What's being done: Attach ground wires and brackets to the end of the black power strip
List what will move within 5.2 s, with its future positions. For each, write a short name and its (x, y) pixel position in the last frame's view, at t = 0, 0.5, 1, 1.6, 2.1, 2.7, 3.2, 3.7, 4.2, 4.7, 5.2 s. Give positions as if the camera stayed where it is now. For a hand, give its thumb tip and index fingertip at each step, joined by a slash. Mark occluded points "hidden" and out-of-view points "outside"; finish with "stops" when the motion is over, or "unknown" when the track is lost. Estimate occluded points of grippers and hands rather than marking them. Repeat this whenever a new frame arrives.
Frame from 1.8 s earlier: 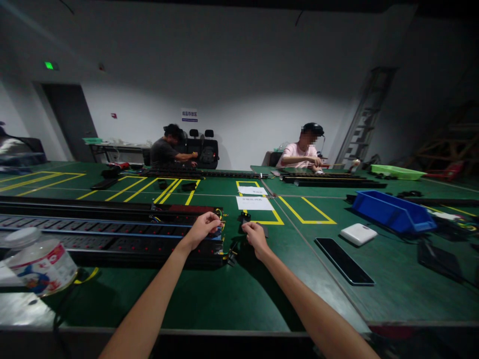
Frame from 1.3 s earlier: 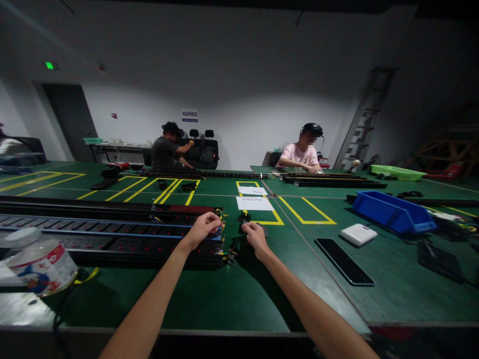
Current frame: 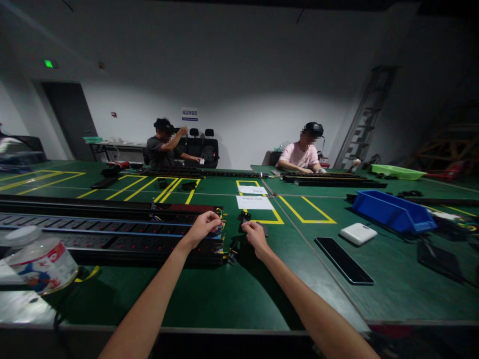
left hand: (223, 221)/(219, 221) (222, 221)/(219, 221) (222, 221)/(218, 221) (222, 221)/(219, 221) (222, 221)/(219, 221) (217, 216)/(213, 216) (222, 226)/(221, 230) (222, 231)/(222, 232) stops

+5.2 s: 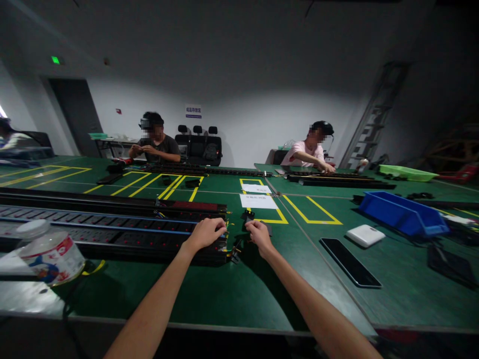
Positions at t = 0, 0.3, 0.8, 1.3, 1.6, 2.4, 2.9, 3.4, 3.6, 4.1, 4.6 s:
right hand: (247, 226)/(246, 226) (247, 226)/(246, 226) (246, 226)/(245, 227) (246, 225)/(245, 227) (246, 226)/(244, 227) (246, 226)/(244, 227) (246, 227)/(244, 227) (246, 227)/(243, 228) (247, 226)/(244, 227) (266, 220)/(266, 216) (268, 222)/(268, 220)

